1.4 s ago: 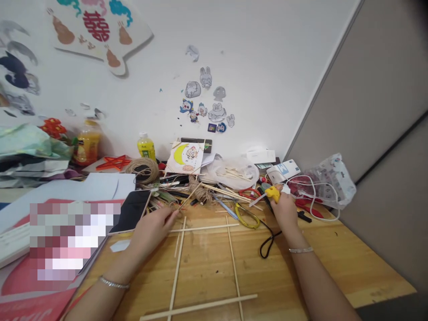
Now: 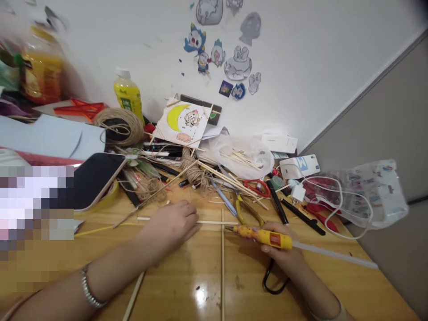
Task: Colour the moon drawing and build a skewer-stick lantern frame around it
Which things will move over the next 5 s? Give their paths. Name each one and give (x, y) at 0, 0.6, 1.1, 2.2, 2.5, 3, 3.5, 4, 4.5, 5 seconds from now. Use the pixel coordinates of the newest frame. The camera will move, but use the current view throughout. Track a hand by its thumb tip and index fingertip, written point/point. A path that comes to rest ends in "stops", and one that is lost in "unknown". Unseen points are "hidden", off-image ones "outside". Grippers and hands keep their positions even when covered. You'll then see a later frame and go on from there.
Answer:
yellow hot glue gun: (266, 237) (266, 238) (266, 237) (262, 234) (263, 232) (264, 232) (263, 233) (273, 229) (284, 214) (281, 214)
right hand: (260, 247)/(257, 237) (255, 245)/(255, 236) (254, 241)/(256, 236) (250, 238)/(253, 237) (252, 236)/(255, 236) (252, 235)/(257, 235) (252, 235)/(257, 235) (263, 231)/(264, 228) (273, 215)/(279, 213) (273, 214)/(278, 214)

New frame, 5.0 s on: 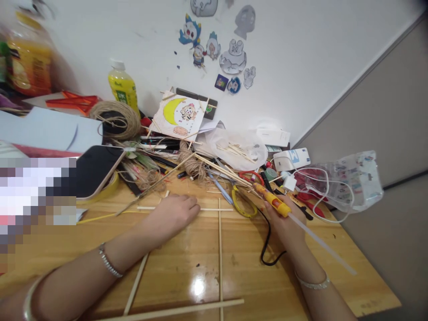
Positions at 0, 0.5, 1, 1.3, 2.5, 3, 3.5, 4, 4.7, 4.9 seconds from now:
yellow hot glue gun: (273, 201) (275, 200) (276, 201) (276, 200) (277, 201) (323, 197) (318, 196) stops
right hand: (265, 201)/(270, 202) (267, 201)/(271, 201) (267, 201)/(272, 202) (267, 201)/(272, 202) (268, 200)/(273, 201) (311, 191)/(316, 192) (315, 190)/(313, 192) (314, 190)/(314, 193) (319, 190)/(314, 191) (317, 190)/(313, 190)

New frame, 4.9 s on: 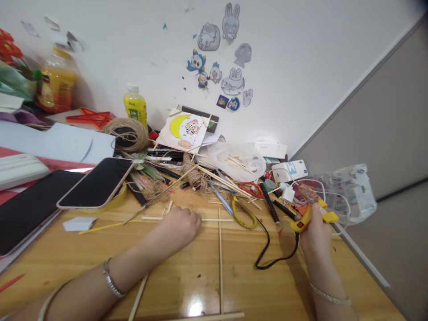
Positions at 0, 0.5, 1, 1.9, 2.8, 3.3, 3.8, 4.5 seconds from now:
yellow hot glue gun: (313, 207) (310, 206) (283, 185) (274, 191) (207, 226) (201, 233) (200, 235) (198, 237)
wooden skewer stick: (203, 219) (194, 220) (191, 220) (196, 220) (178, 220) (188, 220) stops
left hand: (190, 224)/(193, 224) (165, 208)/(160, 214) (153, 225)/(171, 210) (156, 260)/(161, 249) (158, 213)/(152, 223) (156, 213)/(152, 220) stops
right hand: (313, 201)/(310, 201) (306, 202)/(303, 202) (274, 186)/(266, 191) (271, 187)/(261, 193) (200, 231)/(201, 231) (195, 239)/(194, 231) (191, 239)/(196, 235) (189, 236)/(199, 237)

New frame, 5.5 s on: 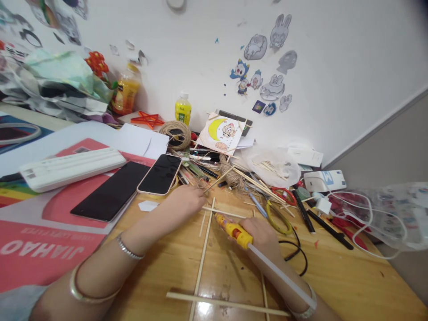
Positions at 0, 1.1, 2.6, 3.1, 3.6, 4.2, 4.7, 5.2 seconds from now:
yellow hot glue gun: (237, 234) (252, 250) hidden (339, 262) stops
right hand: (231, 231)/(240, 233) (247, 240)/(249, 243) (263, 219)/(262, 222) (259, 218)/(256, 224) (256, 215)/(253, 221) stops

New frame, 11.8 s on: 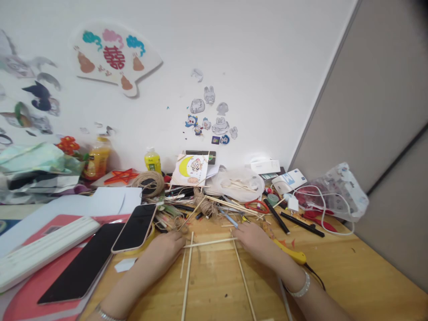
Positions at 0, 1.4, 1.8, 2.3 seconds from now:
left hand: (182, 244)/(188, 249) (193, 256)/(196, 240) (190, 249)/(193, 232) unknown
right hand: (239, 236)/(236, 239) (240, 237)/(235, 239) (242, 235)/(237, 232) outside

